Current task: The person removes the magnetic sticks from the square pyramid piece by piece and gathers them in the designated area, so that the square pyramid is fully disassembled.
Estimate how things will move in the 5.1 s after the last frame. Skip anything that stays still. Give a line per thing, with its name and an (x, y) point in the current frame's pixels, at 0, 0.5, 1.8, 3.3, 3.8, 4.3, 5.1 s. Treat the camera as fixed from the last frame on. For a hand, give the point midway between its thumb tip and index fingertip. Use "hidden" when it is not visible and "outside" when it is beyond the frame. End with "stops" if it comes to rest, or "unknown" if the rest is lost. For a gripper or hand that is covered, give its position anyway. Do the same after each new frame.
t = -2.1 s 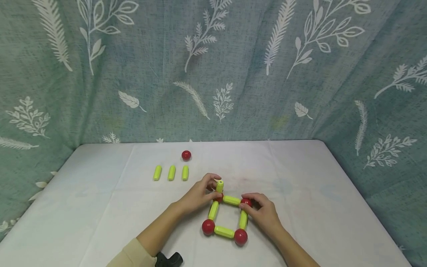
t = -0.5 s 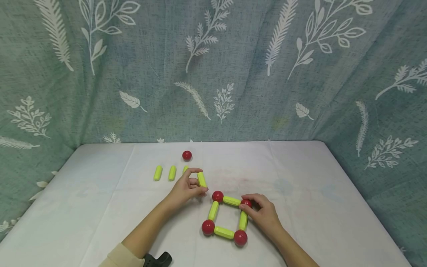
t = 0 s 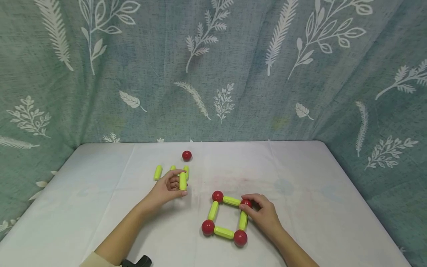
yellow-green magnetic stick: (183, 181) (152, 174) (143, 173) stops
red magnetic ball: (218, 197) (218, 197) (218, 197) (218, 197) (211, 209) (215, 219) (210, 206)
yellow-green magnetic stick: (232, 201) (232, 201) (232, 201) (232, 201) (226, 210) (230, 218) (232, 217)
yellow-green magnetic stick: (213, 211) (213, 211) (213, 211) (213, 211) (210, 226) (217, 237) (219, 234)
red magnetic ball: (208, 228) (208, 228) (208, 228) (208, 228) (208, 246) (218, 258) (218, 254)
yellow-green magnetic stick: (224, 232) (224, 232) (224, 232) (224, 232) (226, 246) (237, 256) (237, 254)
magnetic stick and red ball assembly: (243, 220) (243, 220) (243, 221) (243, 220) (242, 227) (250, 236) (251, 235)
left hand: (179, 181) (149, 174) (138, 172) (176, 180) (204, 206) (210, 222) (205, 206)
right hand: (232, 201) (232, 202) (232, 202) (232, 202) (227, 207) (223, 217) (225, 215)

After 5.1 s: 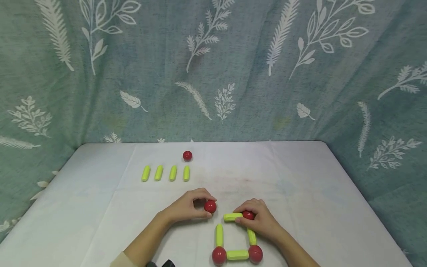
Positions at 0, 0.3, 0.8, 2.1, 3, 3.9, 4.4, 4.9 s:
red magnetic ball: (210, 207) (202, 191) (180, 163) (175, 155) stops
left hand: (206, 207) (198, 192) (174, 164) (169, 152) (166, 153) (213, 190) (224, 213) (221, 212)
right hand: (226, 215) (226, 215) (226, 215) (227, 215) (234, 212) (235, 209) stops

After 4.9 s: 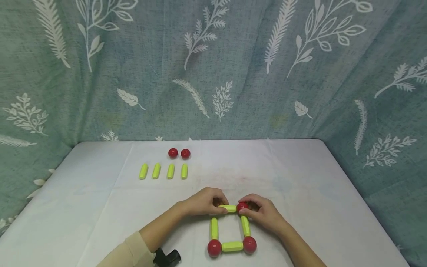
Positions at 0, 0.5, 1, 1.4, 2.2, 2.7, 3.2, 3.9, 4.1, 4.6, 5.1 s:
yellow-green magnetic stick: (228, 209) (205, 196) (190, 195) (184, 196) (182, 192) stops
yellow-green magnetic stick: (214, 228) (214, 228) (214, 228) (214, 228) (214, 228) (214, 228) (215, 229) (214, 204) (214, 203) (215, 206) (206, 195)
red magnetic ball: (214, 248) (214, 248) (214, 248) (214, 248) (214, 248) (214, 248) (219, 244) (222, 214) stops
yellow-green magnetic stick: (232, 247) (232, 247) (232, 247) (232, 247) (232, 247) (232, 247) (236, 242) (238, 214) stops
magnetic stick and red ball assembly: (246, 226) (247, 224) (246, 225) (246, 224) (246, 224) (246, 224) (248, 222) (248, 196) stops
left hand: (219, 210) (199, 195) (188, 194) (181, 197) (179, 193) (200, 217) (210, 237) (212, 209) (213, 206) (214, 209) (206, 194)

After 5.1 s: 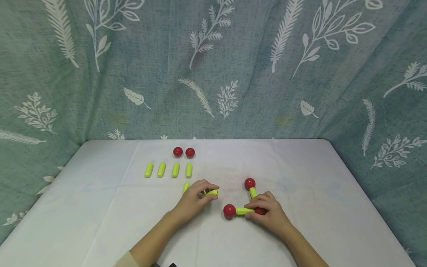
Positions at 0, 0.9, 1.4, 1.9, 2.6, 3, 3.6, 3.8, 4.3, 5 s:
yellow-green magnetic stick: (210, 194) (189, 188) (168, 189) (170, 187) (170, 191) stops
left hand: (210, 193) (183, 185) (167, 186) (165, 192) (165, 195) (167, 193) (167, 190) (167, 190) (163, 184) (205, 201)

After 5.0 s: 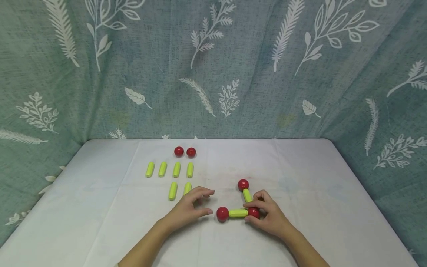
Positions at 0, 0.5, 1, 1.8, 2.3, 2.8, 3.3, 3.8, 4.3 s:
red magnetic ball: (222, 214) (222, 213) (208, 198) (170, 159) (164, 150) stops
left hand: (206, 201) (220, 213) (207, 199) (166, 158) (160, 148) (161, 149) (161, 149) (160, 151) (173, 165)

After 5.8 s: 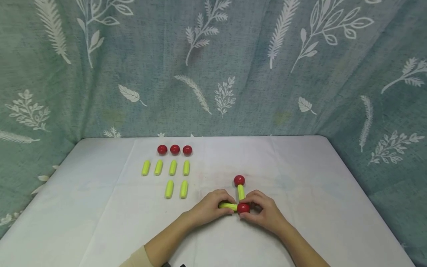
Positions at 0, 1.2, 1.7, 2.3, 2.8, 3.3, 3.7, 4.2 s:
yellow-green magnetic stick: (228, 207) (212, 215) (208, 219) (179, 212) (152, 193) (154, 187) stops
magnetic stick and red ball assembly: (242, 193) (242, 192) (243, 192) (242, 191) (242, 191) (241, 192) (238, 193) (233, 197)
left hand: (227, 207) (213, 215) (205, 222) (176, 212) (149, 194) (151, 187) (154, 186) (190, 188)

